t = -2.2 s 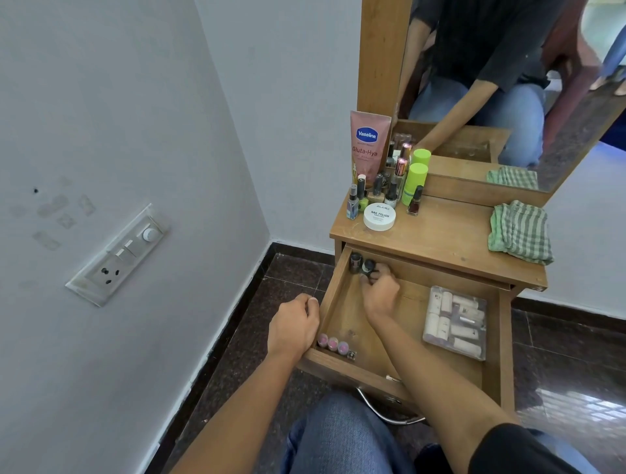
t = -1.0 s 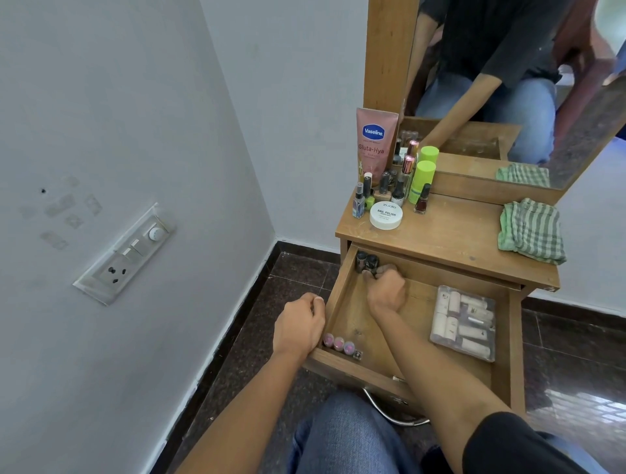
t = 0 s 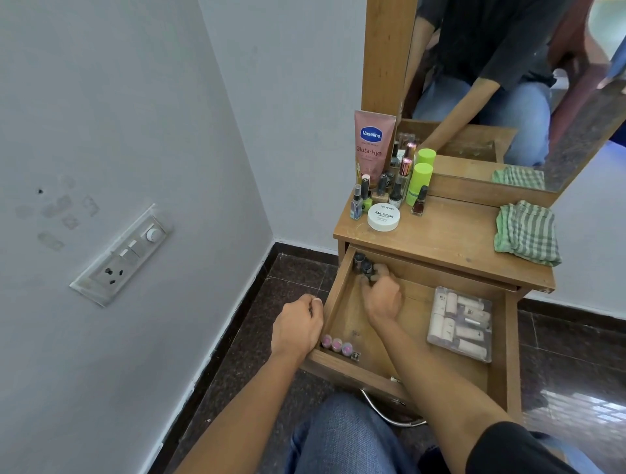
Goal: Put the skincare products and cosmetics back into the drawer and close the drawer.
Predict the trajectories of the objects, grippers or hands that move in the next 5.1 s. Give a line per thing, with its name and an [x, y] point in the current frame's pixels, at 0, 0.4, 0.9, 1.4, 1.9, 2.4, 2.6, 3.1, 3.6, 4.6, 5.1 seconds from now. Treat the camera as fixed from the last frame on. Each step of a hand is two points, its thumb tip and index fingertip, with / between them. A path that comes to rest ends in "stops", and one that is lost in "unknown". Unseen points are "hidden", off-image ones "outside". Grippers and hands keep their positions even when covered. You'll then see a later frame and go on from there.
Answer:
dark red nail polish: [420, 202] [420, 202] [420, 202] [420, 202] [420, 200] [389, 269] [368, 296] [364, 296] [360, 277] [356, 272] [356, 272]
right hand: [365, 277]/[373, 268] [365, 271]/[377, 273] [365, 276]/[378, 275] [383, 234]/[387, 233] [416, 207]/[425, 199] [383, 274]/[383, 269] [367, 303]/[365, 298] [366, 309]/[365, 292] [362, 292]/[363, 283] [386, 231]/[386, 226] [402, 187]/[402, 175]

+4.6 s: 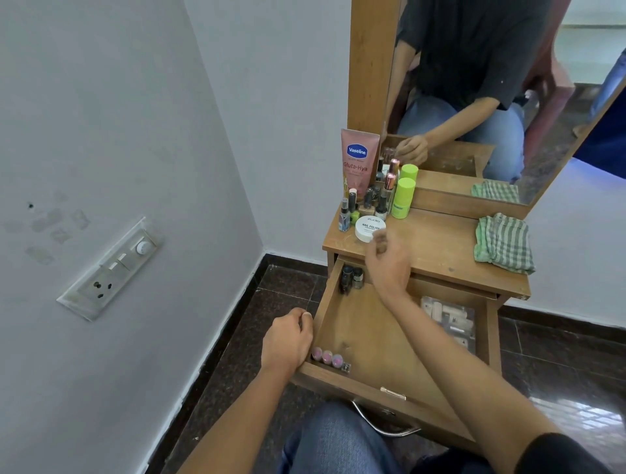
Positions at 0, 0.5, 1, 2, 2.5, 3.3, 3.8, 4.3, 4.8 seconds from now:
dropper bottle with white label: [380, 208] [381, 206] [393, 211] stops
dark nail polish with white cap: [352, 198] [352, 198] [352, 198] [353, 195] [355, 180] [363, 300] [366, 295] [356, 285] [354, 284]
right hand: [372, 242]/[372, 238] [386, 200]/[386, 189] [399, 200]/[404, 199] [365, 190]/[354, 180] [374, 168]/[367, 164] [371, 292]/[367, 289] [369, 306]/[370, 301] [357, 300]/[361, 292] [355, 298]/[364, 291]

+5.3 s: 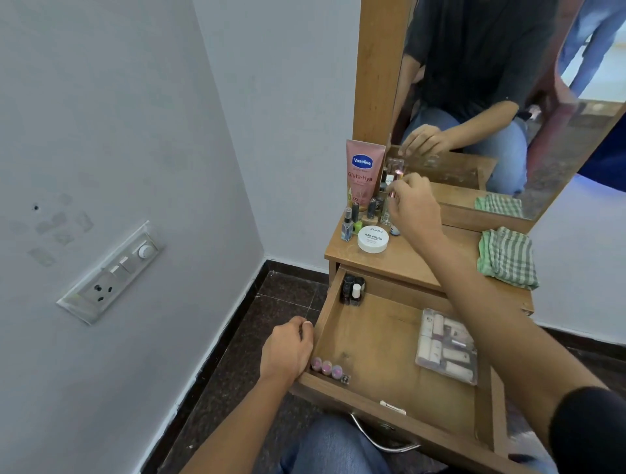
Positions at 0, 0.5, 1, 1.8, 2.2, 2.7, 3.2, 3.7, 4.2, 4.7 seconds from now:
round beige nail polish with black cap: hidden hidden [375, 207] [375, 273] [372, 300] [370, 291] stops
square beige nail polish with black cap: [371, 214] [371, 214] [371, 214] [371, 214] [371, 214] [371, 214] [371, 214] [371, 214] [372, 213] [375, 281]
right hand: [395, 197]/[394, 191] [387, 198]/[386, 196] [388, 191]/[391, 188] [381, 266]/[381, 265] [371, 303]/[372, 292] [371, 299]/[376, 295] [369, 308]/[376, 297] [388, 217]/[383, 199] [381, 204]/[379, 199] [379, 273]/[379, 269]

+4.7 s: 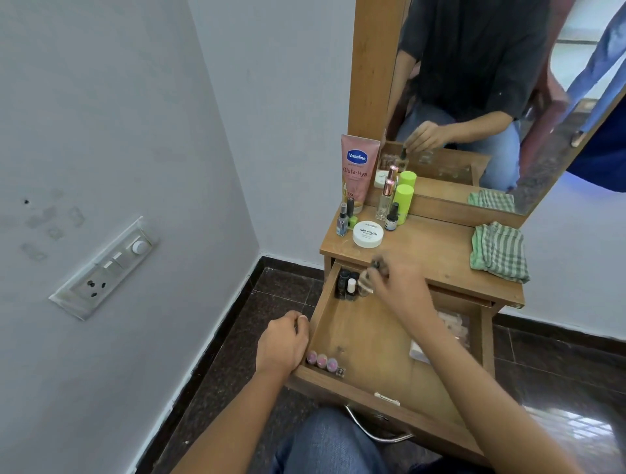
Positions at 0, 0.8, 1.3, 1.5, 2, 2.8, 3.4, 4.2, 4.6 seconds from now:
square beige nail polish with black cap: [370, 276] [364, 291] hidden hidden hidden hidden [366, 294] stops
right hand: [373, 267]/[373, 263] [368, 295]/[369, 282] [361, 295]/[353, 285] [366, 297]/[358, 291] [363, 292]/[360, 286] [357, 290]/[362, 287] [370, 310]/[373, 301] [375, 304]/[376, 298] [365, 220]/[358, 200]

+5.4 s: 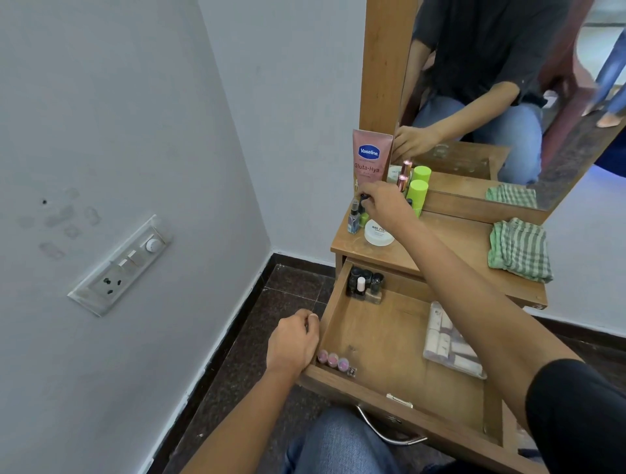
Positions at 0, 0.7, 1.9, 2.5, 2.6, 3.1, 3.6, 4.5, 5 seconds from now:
green nail polish: [364, 213] [393, 305] [388, 296] stops
small blue spray bottle: [353, 220] [353, 220] [353, 220] [353, 220] [353, 220] [353, 220] [353, 220] [348, 337] [339, 339]
left hand: [311, 311]/[316, 320] [312, 312]/[317, 321] [324, 316]/[321, 302] [328, 319]/[323, 302] [328, 319]/[323, 302] [327, 320]/[322, 303] [326, 318]/[321, 302] [310, 320]/[315, 300] [312, 319]/[315, 301]
right hand: [369, 202]/[360, 196] [403, 297]/[391, 299] [386, 309]/[394, 292] [388, 306]/[394, 290] [388, 305]/[395, 290] [390, 308]/[396, 296] [370, 227]/[379, 206] [345, 345]/[350, 336] [342, 354]/[340, 337]

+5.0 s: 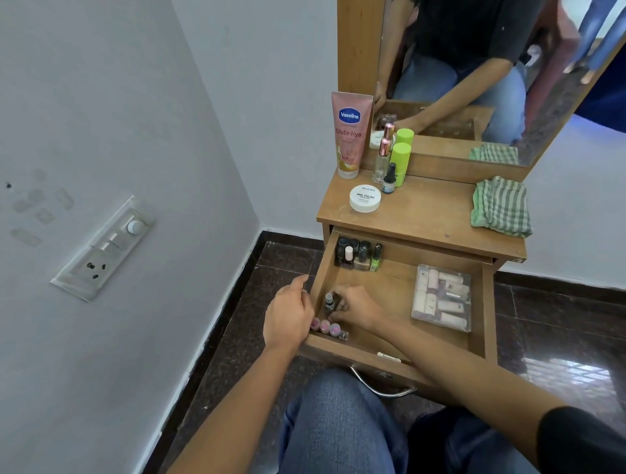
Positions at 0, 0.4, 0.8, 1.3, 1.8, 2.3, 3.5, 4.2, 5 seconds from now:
clear bottle with rose-gold cap: [381, 161] [381, 161] [381, 161] [380, 160] [378, 159] [371, 178] [331, 295] stops
right hand: [333, 319]/[331, 303] [329, 317]/[326, 304] [380, 223]/[378, 215] [379, 155]/[387, 143] [378, 161]/[383, 145] [364, 186]/[367, 166] [341, 307]/[340, 294] [323, 315]/[331, 294] [357, 290]/[352, 263]

